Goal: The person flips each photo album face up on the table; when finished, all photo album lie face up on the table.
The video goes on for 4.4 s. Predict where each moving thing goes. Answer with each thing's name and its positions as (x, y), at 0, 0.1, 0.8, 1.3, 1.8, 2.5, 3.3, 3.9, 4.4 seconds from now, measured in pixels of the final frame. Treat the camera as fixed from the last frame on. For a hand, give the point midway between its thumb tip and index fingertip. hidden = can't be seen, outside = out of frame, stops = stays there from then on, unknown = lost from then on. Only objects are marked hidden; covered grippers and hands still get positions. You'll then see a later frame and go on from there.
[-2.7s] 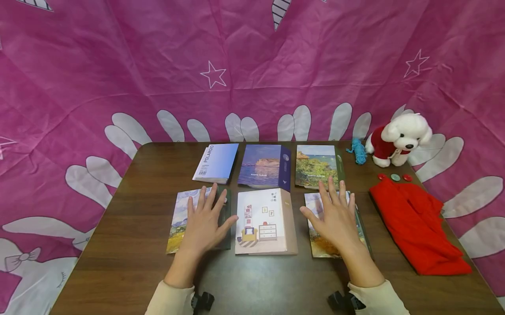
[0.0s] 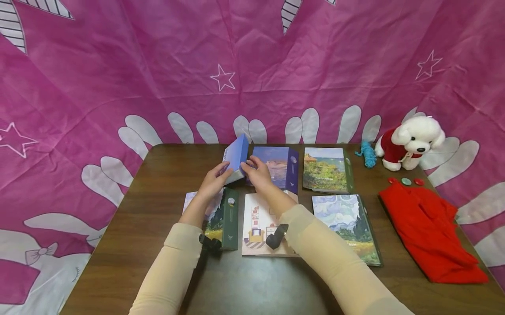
light blue Polaroid photo album: (236, 158) (238, 158) (230, 159) (222, 161) (219, 168) stops
left hand: (228, 164) (229, 162) (219, 158) (208, 159) (203, 167) (217, 159) (251, 161) (256, 166) (263, 170)
right hand: (243, 159) (242, 158) (235, 161) (230, 170) (231, 170) (241, 167) (290, 159) stops

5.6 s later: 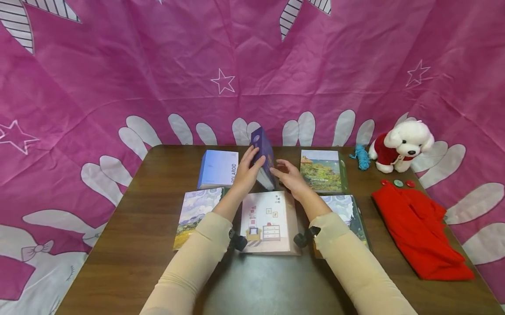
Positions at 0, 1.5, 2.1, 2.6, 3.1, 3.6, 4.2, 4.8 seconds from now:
purple photo album with sea cliff cover: (264, 158) (269, 169) stops
green photo album with coastal cottage cover: (323, 171) (323, 171) (323, 172) (325, 171) (332, 165) (329, 163) (310, 163) (326, 166)
left hand: (258, 151) (273, 158) (306, 168) (313, 175) (324, 175) (321, 161) (303, 157) (315, 162)
right hand: (272, 164) (304, 164) (337, 166) (340, 170) (346, 161) (340, 155) (319, 166) (335, 166)

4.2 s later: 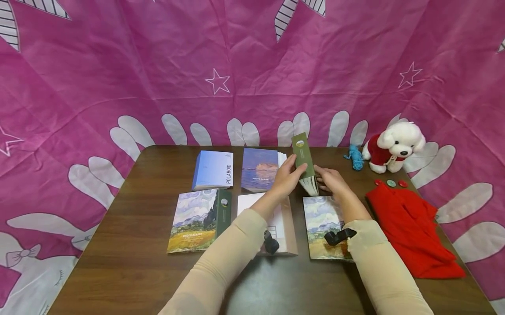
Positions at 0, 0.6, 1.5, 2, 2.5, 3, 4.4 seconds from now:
green photo album with coastal cottage cover: (305, 164) (321, 166) (320, 173) stops
dark green photo album with wheat field cover: (200, 220) (200, 220) (200, 220) (200, 220) (200, 220) (200, 220) (218, 218)
left hand: (298, 157) (310, 163) (293, 168) (260, 174) (230, 186) (192, 207) (203, 213)
right hand: (314, 167) (330, 167) (319, 164) (289, 174) (260, 188) (225, 215) (234, 208)

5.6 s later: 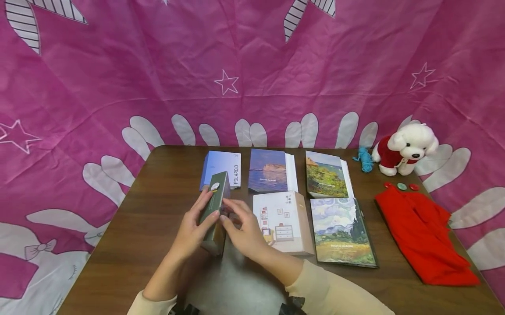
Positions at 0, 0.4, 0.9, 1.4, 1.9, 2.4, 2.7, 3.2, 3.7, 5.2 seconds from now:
pale pink photo album with room drawing: (282, 224) (282, 224) (282, 224) (282, 224) (282, 224) (282, 224) (282, 224) (278, 224) (278, 222) (267, 217)
left hand: (212, 201) (201, 204) (194, 203) (192, 206) (191, 204) (201, 196) (228, 201) (258, 216) (263, 219) (263, 205)
right hand: (219, 207) (219, 215) (224, 214) (225, 213) (229, 211) (258, 201) (281, 198) (290, 207) (293, 205) (277, 201)

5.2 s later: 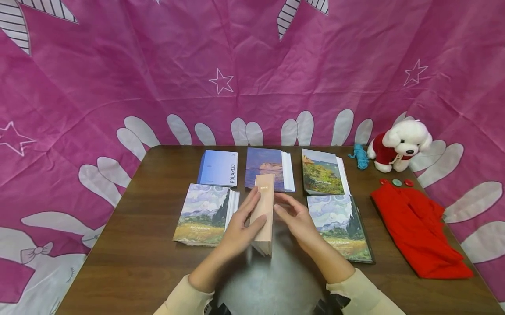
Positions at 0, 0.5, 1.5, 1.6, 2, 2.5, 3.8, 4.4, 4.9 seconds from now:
dark green photo album with wheat field cover: (339, 228) (339, 228) (339, 228) (339, 228) (339, 228) (339, 228) (338, 226) (339, 227) (356, 223)
left hand: (260, 204) (248, 205) (250, 210) (248, 207) (262, 189) (292, 178) (320, 225) (323, 232) (340, 231)
right hand: (273, 200) (273, 205) (281, 204) (280, 203) (286, 197) (321, 170) (355, 206) (357, 210) (372, 204)

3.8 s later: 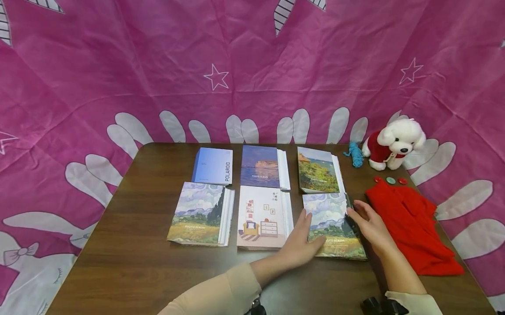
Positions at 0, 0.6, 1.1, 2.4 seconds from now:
dark green photo album with wheat field cover: (334, 225) (335, 225) (352, 222) (331, 222)
left hand: (316, 224) (319, 230) (336, 230) (313, 212)
right hand: (350, 205) (352, 208) (368, 202) (341, 209)

